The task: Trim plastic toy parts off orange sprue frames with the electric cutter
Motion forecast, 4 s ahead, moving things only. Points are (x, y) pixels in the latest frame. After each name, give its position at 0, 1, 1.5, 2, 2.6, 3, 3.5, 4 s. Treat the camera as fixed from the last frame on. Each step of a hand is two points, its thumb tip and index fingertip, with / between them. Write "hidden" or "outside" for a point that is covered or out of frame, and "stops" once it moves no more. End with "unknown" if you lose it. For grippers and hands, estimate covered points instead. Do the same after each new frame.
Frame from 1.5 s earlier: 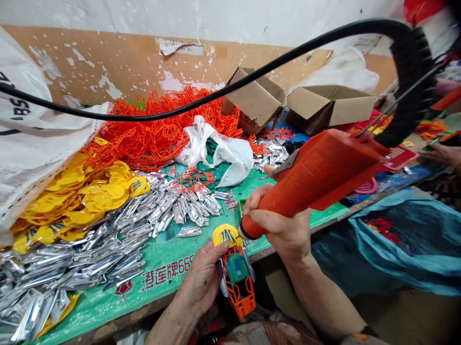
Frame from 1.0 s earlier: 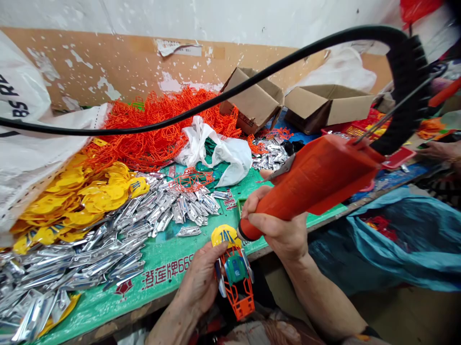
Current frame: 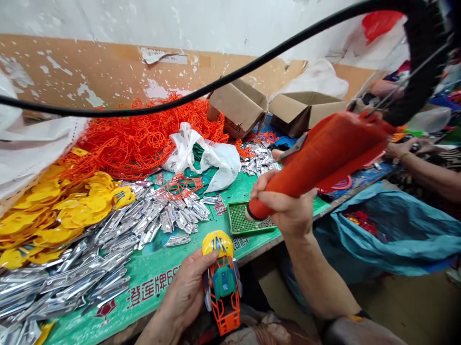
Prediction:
orange corded electric screwdriver: (317, 161) (283, 169) (283, 170) (294, 162) (306, 181) (296, 184) (290, 190) (288, 200)
left hand: (225, 250)/(227, 252) (229, 259)/(232, 258) (225, 256)/(229, 253) (223, 255)/(225, 254) stops
right hand: (258, 194)/(263, 190) (260, 183)/(264, 180) (259, 183)/(264, 181) (264, 177)/(269, 178) (240, 223)/(245, 208) (238, 224)/(244, 207) (233, 226)/(238, 216) (226, 235)/(235, 215)

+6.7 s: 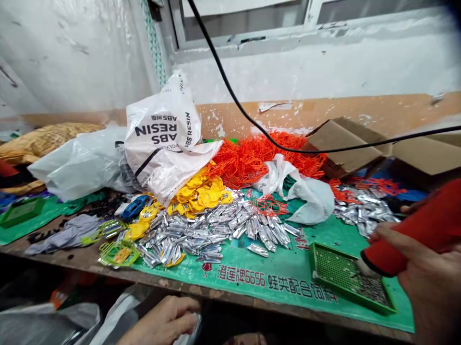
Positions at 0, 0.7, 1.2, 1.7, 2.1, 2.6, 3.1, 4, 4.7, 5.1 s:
orange corded electric screwdriver: (418, 230) (431, 184) (378, 158) stops
orange plastic lattice frame: (269, 205) (269, 205) (260, 204) (268, 233) (255, 216) (259, 237) (263, 243) (274, 250) (273, 253) (272, 254)
teal plastic cockpit piece: hidden hidden hidden hidden hidden hidden (274, 239) (288, 253) (284, 254) (283, 254)
left hand: (194, 318)/(193, 330) (261, 203)/(259, 192) (248, 199)/(246, 195) (253, 235)/(252, 230) (259, 235)/(256, 230) (243, 214)/(243, 217) (260, 229)/(261, 228) (276, 240)/(269, 235) (279, 245)/(275, 239) (277, 244)/(274, 238)
right hand: (374, 224)/(398, 223) (389, 209)/(438, 197) (319, 207)/(314, 205) (283, 207)/(284, 201) (281, 209)/(281, 203) (288, 200)/(281, 195) (281, 253)/(269, 239) (285, 259)/(283, 241) (283, 261)/(278, 241) (282, 261)/(276, 242)

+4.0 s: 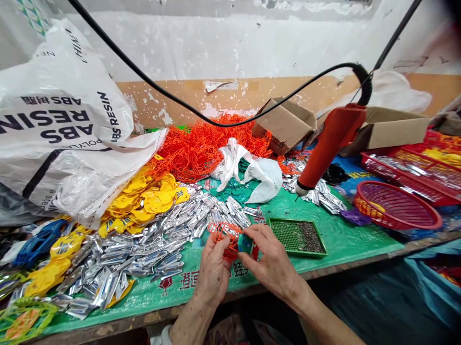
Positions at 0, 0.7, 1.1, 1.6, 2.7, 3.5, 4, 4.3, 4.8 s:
orange corded electric screwdriver: (328, 147) (328, 147) (328, 147) (328, 147) (328, 147) (328, 147) (328, 147) (328, 147) (321, 136)
orange plastic lattice frame: (233, 243) (232, 247) (232, 248) (233, 249) (237, 250) (237, 252) (239, 251) (252, 266) (260, 272)
teal plastic cockpit piece: (245, 243) (242, 245) (241, 246) (240, 247) (240, 248) (241, 250) (244, 251) (256, 262) (263, 266)
left hand: (231, 235)/(226, 230) (235, 238)/(233, 232) (234, 239)/(231, 232) (235, 240)/(233, 233) (243, 248)/(234, 238) (247, 250)/(238, 239) (250, 249)/(239, 236) (261, 262)/(252, 246) (268, 266)/(262, 249)
right hand: (244, 249)/(240, 232) (243, 252)/(235, 234) (241, 251)/(234, 235) (241, 254)/(234, 238) (241, 257)/(243, 242) (247, 262)/(246, 245) (251, 272)/(250, 251) (327, 168)/(356, 147) (297, 145)/(303, 133)

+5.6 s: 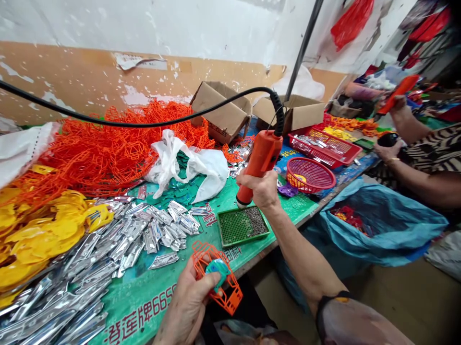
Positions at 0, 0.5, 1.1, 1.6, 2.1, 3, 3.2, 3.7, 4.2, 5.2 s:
orange corded electric screwdriver: (259, 167) (258, 168) (258, 169) (257, 170) (279, 177) (264, 210) (268, 209) (274, 216) (268, 221) (314, 248)
teal plastic cockpit piece: (218, 272) (218, 271) (218, 269) (216, 268) (215, 269) (216, 268) (216, 267) (218, 271) (219, 273) (230, 279)
left hand: (223, 270)/(215, 254) (222, 270)/(218, 253) (223, 269)/(218, 253) (221, 266)/(214, 253) (221, 266)/(215, 252) (221, 267)/(214, 251) (222, 266)/(213, 251) (226, 268)/(216, 254) (228, 275)/(216, 262) (237, 282)/(226, 264)
right hand: (238, 177)/(244, 174) (239, 178)/(245, 174) (238, 179)/(244, 176) (236, 179)/(244, 177) (253, 193)/(256, 187) (231, 237)/(240, 194) (235, 235)/(242, 192) (241, 243)/(245, 197) (237, 240)/(239, 199) (252, 245)/(254, 217)

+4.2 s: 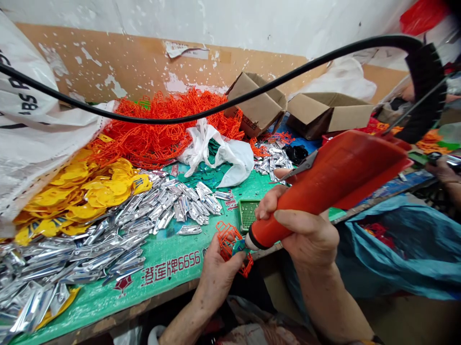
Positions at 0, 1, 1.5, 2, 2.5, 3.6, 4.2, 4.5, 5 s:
orange corded electric screwdriver: (326, 187) (350, 196) (340, 195) (333, 191) (334, 189) (317, 169) (304, 169) (305, 171) (308, 173)
teal plastic cockpit piece: (239, 247) (248, 255) (247, 255) (245, 254) (240, 248) hidden (233, 246) (234, 247) (237, 248)
left hand: (248, 250)/(237, 238) (254, 259)/(246, 242) (253, 258)/(245, 240) (251, 254)/(243, 242) (248, 248)/(239, 236) unknown
right hand: (275, 212)/(278, 179) (290, 217)/(293, 196) (284, 213)/(289, 208) (279, 209)/(285, 209) (280, 210)/(289, 188) (274, 181)/(280, 164) (261, 186)/(269, 166) (262, 188)/(270, 164) (262, 194)/(271, 172)

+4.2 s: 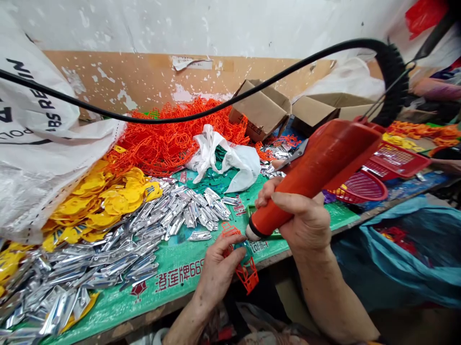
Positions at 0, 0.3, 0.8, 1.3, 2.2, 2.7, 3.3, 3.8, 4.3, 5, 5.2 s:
orange corded electric screwdriver: (314, 176) (315, 178) (318, 181) (332, 180) (337, 188) (334, 190) (328, 198) (366, 175) (352, 170) (309, 168) (308, 169)
orange plastic lattice frame: (240, 259) (242, 260) (244, 261) (244, 259) (240, 253) (240, 253) (237, 257) (235, 251) (238, 256) (236, 248) (237, 246)
teal plastic cockpit piece: (243, 252) (245, 253) (248, 254) (247, 253) (244, 249) (243, 247) (240, 254) (236, 246) (238, 253) (236, 245) (236, 243)
left hand: (245, 248)/(247, 237) (248, 249)/(249, 241) (249, 247)/(250, 247) (249, 248)/(234, 223) (244, 245)/(222, 221) (245, 246)/(221, 221) (244, 248)/(217, 222) (233, 244)/(219, 222) (235, 248)/(240, 242) (234, 242)/(233, 236) (237, 246)/(235, 234)
right hand: (272, 194)/(278, 174) (273, 196)/(279, 171) (273, 201)/(281, 180) (279, 203)/(288, 191) (285, 214)/(294, 182) (278, 215)/(288, 179) (271, 226)/(277, 191) (305, 202)/(314, 178) (302, 182)/(313, 175) (283, 174)/(287, 173) (283, 175)/(287, 173)

